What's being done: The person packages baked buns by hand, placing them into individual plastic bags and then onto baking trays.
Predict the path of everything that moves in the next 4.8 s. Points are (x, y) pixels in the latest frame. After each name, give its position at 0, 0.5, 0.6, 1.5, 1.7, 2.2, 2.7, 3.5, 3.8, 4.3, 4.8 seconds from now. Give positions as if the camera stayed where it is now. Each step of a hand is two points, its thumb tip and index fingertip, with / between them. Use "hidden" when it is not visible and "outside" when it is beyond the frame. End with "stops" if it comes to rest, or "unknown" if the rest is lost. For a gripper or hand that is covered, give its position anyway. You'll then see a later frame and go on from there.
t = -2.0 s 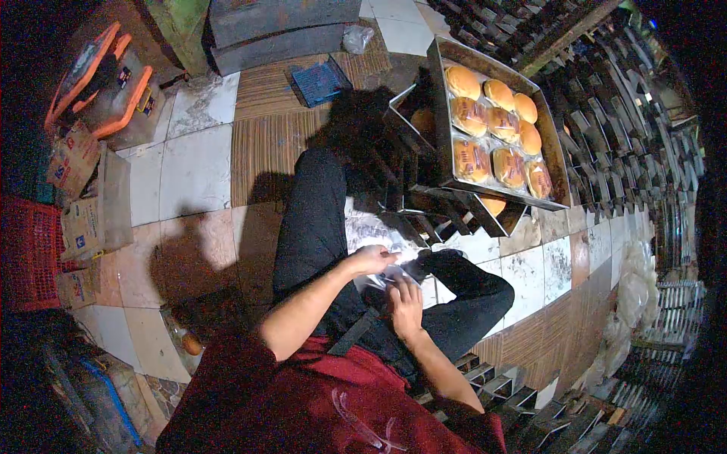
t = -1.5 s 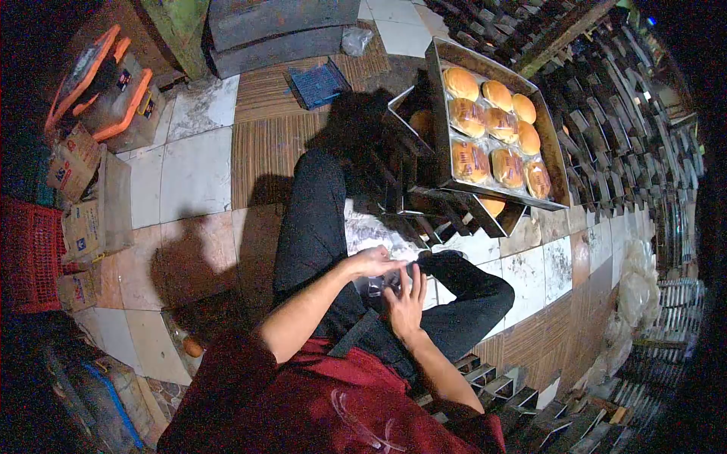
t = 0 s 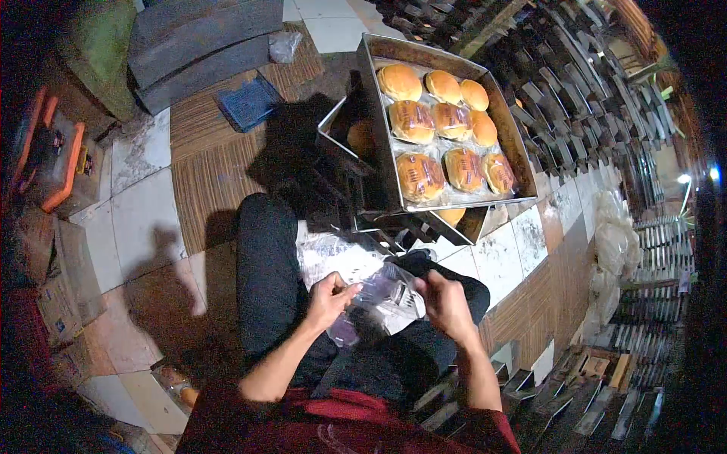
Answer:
round golden bun: (483, 128) (484, 127) (483, 126) (428, 315) (410, 318) (394, 342) (358, 279) (309, 235) (329, 247) (345, 255) (316, 327)
clear printed plastic bag: (386, 297) (367, 307) (334, 277) (394, 299) (385, 280) (378, 303) (359, 269) (318, 229) (332, 238) (352, 244) (314, 314)
left hand: (358, 287)/(350, 292) (334, 287)/(341, 295) (325, 271)/(340, 282) (358, 306)/(357, 298) (377, 325)/(338, 280) (417, 402)/(407, 286) (315, 280)/(361, 277) (245, 266)/(296, 235) (267, 275)/(319, 245) (284, 291)/(359, 281) (257, 328)/(255, 319)
right hand: (426, 283)/(431, 292) (496, 119)/(504, 129) (490, 109)/(496, 120) (435, 321)/(447, 294) (425, 349)/(436, 323) (394, 450)/(400, 372) (372, 350)/(369, 342) (376, 416)/(370, 408) (378, 355)/(384, 348) (397, 381)/(458, 293) (331, 312)/(329, 314)

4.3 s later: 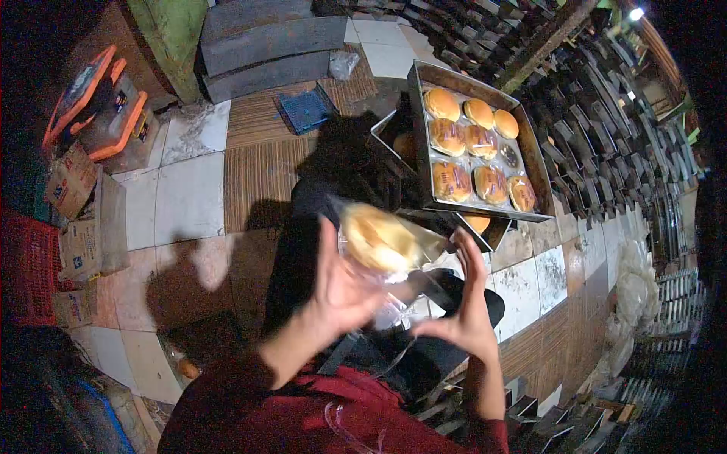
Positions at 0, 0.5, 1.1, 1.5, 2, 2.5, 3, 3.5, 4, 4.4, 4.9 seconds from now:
round golden bun: (378, 238) (337, 315) (339, 346) (325, 287) (519, 153) stops
clear printed plastic bag: (384, 238) (336, 305) (340, 338) (325, 287) (519, 153) stops
clear printed plastic bag: hidden hidden hidden hidden hidden hidden (366, 295) (403, 274) (391, 215) (356, 163) (360, 162)
left hand: (332, 221)/(393, 226) (290, 276)/(289, 271) (353, 301)/(344, 299) (298, 285)/(303, 291) (359, 311)/(375, 306) (378, 444)/outside (351, 264)/(353, 266) (400, 275)/(404, 264) (365, 229)/(373, 227) (318, 180)/(327, 189) (320, 174)/(333, 192)
right hand: (411, 327)/(470, 240) (357, 284)/(354, 287) (376, 293)/(380, 296) (369, 296)/(388, 281) (608, 192)/(618, 192) (390, 309)/(394, 301) (388, 313)/(385, 302) (424, 294)/(429, 273) (450, 211)/(445, 216) (460, 80)/(463, 84) (455, 101)/(456, 93)

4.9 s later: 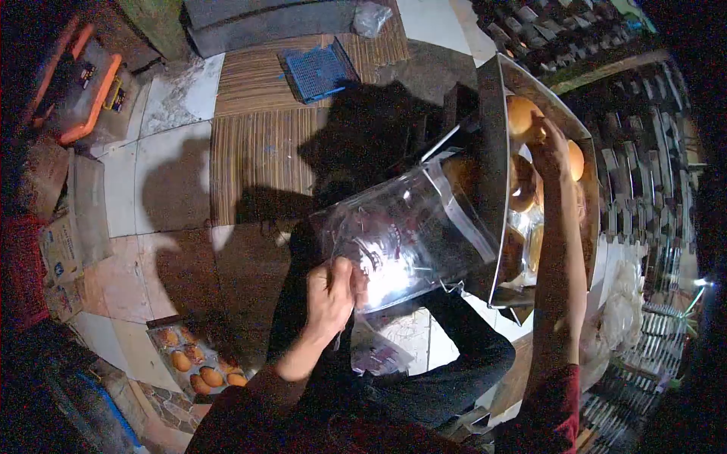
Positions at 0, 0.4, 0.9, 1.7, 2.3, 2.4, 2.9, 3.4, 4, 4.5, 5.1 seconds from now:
round golden bun: (524, 118) (466, 342) (423, 411) outside (382, 405) (373, 422) (395, 407) (379, 369) (377, 344) (348, 322) (334, 355)
clear printed plastic bag: (403, 238) (422, 294) (403, 336) (405, 366) (358, 322) (337, 326) (377, 326) (365, 313) (373, 297) (354, 292) (333, 334)
left hand: (339, 254)/(356, 280) (407, 326)/(402, 323) (389, 429)/(389, 424) outside (314, 447)/(378, 417) outside/(356, 434) outside/(420, 434) (313, 443)/(355, 388) (318, 429)/(391, 417) (284, 413)/(380, 386) (293, 381)/(281, 362)
right hand: (536, 130)/(536, 114) (499, 334)/(502, 295) (453, 436)/(446, 412) outside outside outside outside outside (400, 451)/(409, 448) outside (357, 369)/(358, 356)

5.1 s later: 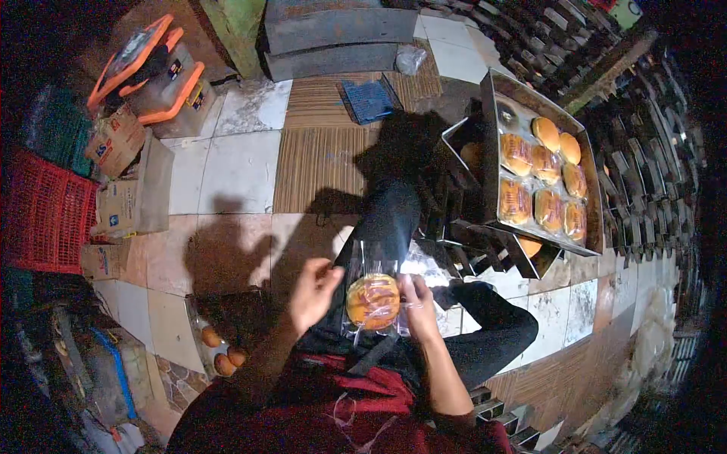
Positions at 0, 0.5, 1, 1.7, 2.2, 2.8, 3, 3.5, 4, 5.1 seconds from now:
round golden bun: (373, 301) (376, 304) (378, 286) (360, 303) (598, 173) (516, 113) stops
clear printed plastic bag: (373, 291) (379, 301) (380, 286) (360, 303) (598, 173) (516, 113) stops
clear printed plastic bag: hidden hidden hidden hidden hidden hidden (427, 287) (421, 296) (467, 306) (462, 147)
left hand: (341, 272)/(332, 262) (380, 276)/(386, 280) (390, 319)/(378, 310) (342, 297)/(344, 306) (361, 282)/(368, 278) (399, 287)/(404, 287) (422, 281)/(419, 274) (430, 277)/(425, 271) (443, 258)/(449, 268) (438, 159)/(437, 166)
right hand: (395, 282)/(396, 280) (421, 281)/(414, 286) (445, 317)/(448, 322) (391, 326)/(408, 311) (670, 190)/(660, 168) (420, 318)/(433, 299) (419, 316)/(429, 305) (416, 329)/(411, 316) (523, 320)/(522, 318) (548, 102)/(546, 111)

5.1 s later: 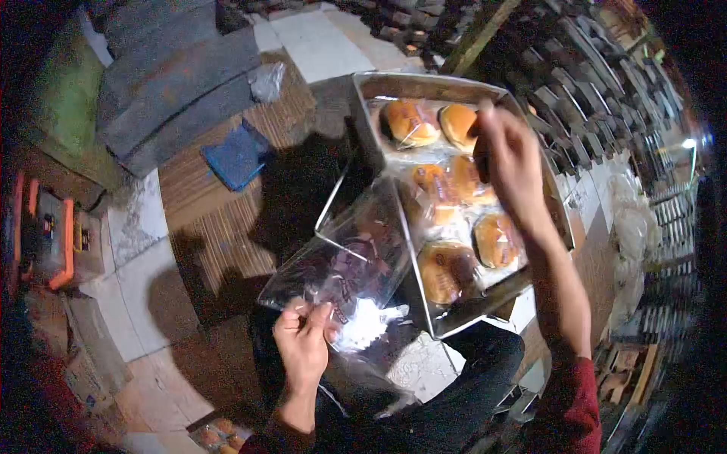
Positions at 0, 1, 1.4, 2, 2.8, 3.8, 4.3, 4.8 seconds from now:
round golden bun: (459, 125) (438, 355) (420, 415) (396, 394) (353, 350) (329, 410) (371, 441) (319, 373)
clear printed plastic bag: (346, 259) (380, 314) (372, 307) (375, 322) (346, 284) (329, 382) (372, 421) (318, 365)
left hand: (319, 304)/(322, 313) (386, 363)/(374, 327) outside/(406, 448) outside/(425, 444) outside (289, 452)/(278, 444) outside (296, 441)/(301, 440)
right hand: (473, 122)/(470, 133) (460, 373)/(469, 340) outside outside outside (348, 436)/(349, 428) outside outside/(383, 447)

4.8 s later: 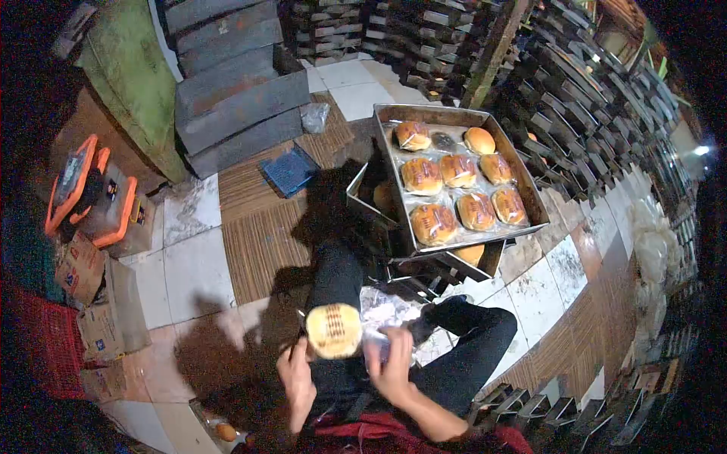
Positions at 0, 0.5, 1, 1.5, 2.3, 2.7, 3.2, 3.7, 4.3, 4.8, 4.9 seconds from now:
round golden bun: (334, 330) (456, 127) (448, 136) stops
round golden bun: (479, 141) (479, 141) (479, 141) (479, 141) (479, 141) (479, 141) (479, 141) (479, 141) (490, 146) (471, 288) (441, 303)
clear printed plastic bag: (334, 330) (456, 127) (448, 136) stops
clear printed plastic bag: hidden hidden (377, 346) (390, 336) (400, 349) (417, 334) (420, 264) (332, 181) (401, 223) (445, 264) (420, 278)
left hand: (302, 340)/(306, 343) (308, 344)/(311, 331) (365, 341)/(369, 336) (389, 330)/(389, 330) (389, 339)/(390, 331) (396, 304)/(403, 298) (381, 271)/(382, 274) (321, 206)/(349, 219) (360, 221)/(368, 226) (386, 269)/(369, 247) (390, 293)/(374, 265)
right hand: (362, 347)/(373, 335) (530, 138)/(568, 123) (392, 348)/(401, 339) (394, 363)/(394, 353) (432, 342)/(436, 340) (413, 343)/(428, 327) (480, 222)/(485, 214) (475, 128)/(482, 123) (496, 130)/(490, 134) (486, 292)/(484, 277) (439, 332)/(454, 306)

